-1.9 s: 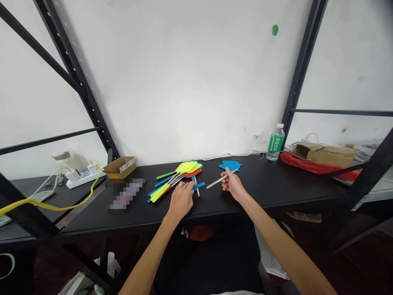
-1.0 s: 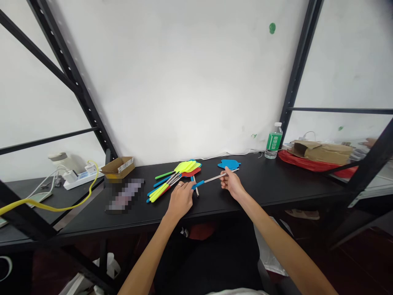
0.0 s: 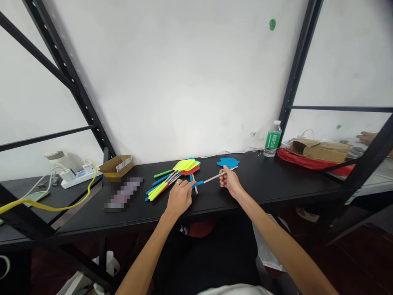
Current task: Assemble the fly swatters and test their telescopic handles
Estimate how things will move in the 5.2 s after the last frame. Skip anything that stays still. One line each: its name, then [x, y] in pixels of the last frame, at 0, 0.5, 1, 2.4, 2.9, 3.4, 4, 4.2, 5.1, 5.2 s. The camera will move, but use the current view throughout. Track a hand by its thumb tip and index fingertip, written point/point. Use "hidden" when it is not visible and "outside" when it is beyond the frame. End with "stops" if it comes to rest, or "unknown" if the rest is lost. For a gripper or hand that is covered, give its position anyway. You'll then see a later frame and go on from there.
blue swatter handle grip: [198, 184] [198, 184] [198, 183] [199, 185] [199, 186] [199, 185] [197, 187] [196, 188] [190, 189] [189, 189]
telescopic metal rod: [216, 176] [216, 176] [217, 176] [218, 177] [218, 177] [216, 177] [214, 177] [213, 178] [210, 177] [208, 178]
right hand: [223, 165]/[221, 173] [223, 165]/[221, 173] [223, 165]/[221, 173] [223, 166]/[222, 174] [222, 166]/[222, 174] [220, 166]/[218, 174] [219, 166]/[217, 174] [218, 167]/[215, 175] [213, 171]/[208, 175] [214, 170]/[210, 172]

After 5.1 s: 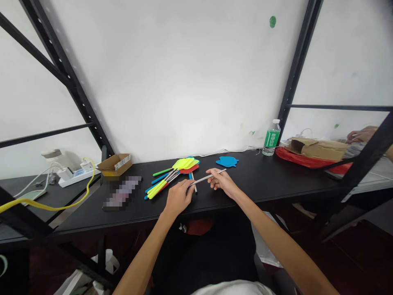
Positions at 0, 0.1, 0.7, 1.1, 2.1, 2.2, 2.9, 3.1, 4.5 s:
telescopic metal rod: [208, 176] [207, 176] [202, 170] [199, 173] [196, 175] stops
blue swatter head: [228, 161] [228, 161] [228, 161] [228, 161] [228, 161] [228, 161] [228, 161] [228, 161] [219, 163]
left hand: [194, 187]/[196, 183] [193, 185]/[195, 182] [188, 182]/[189, 179] [190, 184]/[192, 178] [192, 183]/[192, 179] [192, 183]/[192, 179] [190, 182]/[191, 183] stops
right hand: [212, 170]/[207, 173] [213, 168]/[209, 171] [219, 166]/[218, 161] [214, 170]/[210, 166] [210, 174]/[205, 168] [210, 174]/[205, 168] [209, 174]/[204, 168] [209, 174]/[204, 169] [222, 168]/[221, 169]

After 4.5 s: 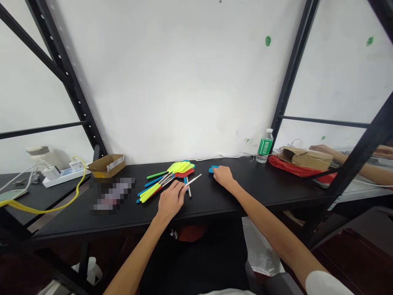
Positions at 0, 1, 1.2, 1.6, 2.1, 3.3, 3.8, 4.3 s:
blue swatter head: [214, 168] [231, 156] [228, 159] [219, 163] [217, 167] [215, 168] [216, 169] [219, 174]
right hand: [217, 173]/[216, 174] [228, 165]/[229, 165] [226, 166]/[230, 161] [227, 169]/[223, 160] [226, 169]/[219, 163] [220, 171]/[220, 172] stops

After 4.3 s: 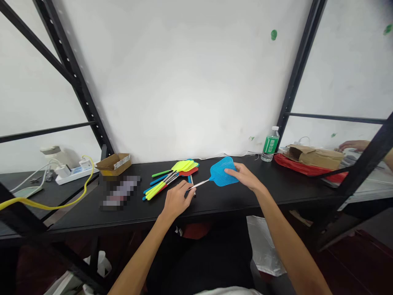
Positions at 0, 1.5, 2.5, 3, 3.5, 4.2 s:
telescopic metal rod: [201, 183] [198, 183] [200, 184] [214, 177] [215, 175] [205, 180]
blue swatter head: [223, 172] [219, 174] [220, 173] [238, 164] [238, 162] [226, 167]
right hand: [225, 170]/[223, 171] [218, 172]/[219, 172] [219, 171]/[219, 169] [240, 159]/[239, 156] [242, 156]/[240, 156] [228, 164]/[228, 165]

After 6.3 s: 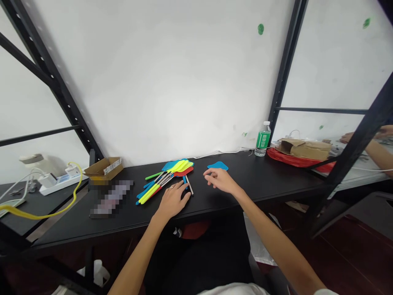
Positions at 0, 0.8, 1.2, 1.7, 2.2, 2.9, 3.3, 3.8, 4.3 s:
blue swatter handle grip: [185, 181] [189, 193] [188, 195] [182, 199] [185, 192] [184, 191] [184, 192] [179, 190] [177, 191]
telescopic metal rod: [189, 184] [189, 185] [190, 186] [192, 192] [196, 188] [198, 186] [197, 186] [196, 185] [197, 182]
left hand: [189, 193]/[190, 185] [193, 198]/[195, 188] [193, 199]/[195, 193] [184, 196]/[197, 191] [185, 192]/[192, 186] [184, 193]/[190, 185] [185, 193]/[191, 186] [181, 190]/[186, 186] [181, 189]/[185, 186]
right hand: [207, 176]/[204, 177] [198, 190]/[193, 184] [199, 188]/[194, 183] [200, 189]/[198, 188] [206, 183]/[205, 186] [208, 181]/[207, 184] [206, 184]/[206, 184] [209, 185]/[206, 182] [214, 179]/[213, 178]

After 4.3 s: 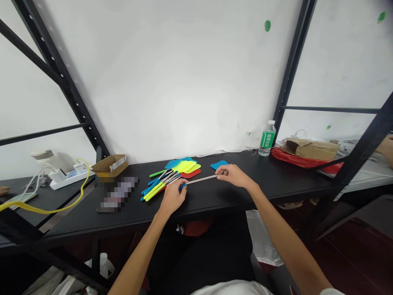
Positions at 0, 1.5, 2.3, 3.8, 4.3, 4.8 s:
blue swatter head: [220, 165] [220, 165] [220, 165] [220, 166] [218, 173] [215, 171]
left hand: [185, 186]/[189, 183] [194, 189]/[195, 187] stops
right hand: [218, 177]/[217, 176] [209, 180]/[208, 183] [214, 180]/[213, 182] [216, 176]/[216, 169] [217, 181]/[219, 170] [216, 176]/[217, 171]

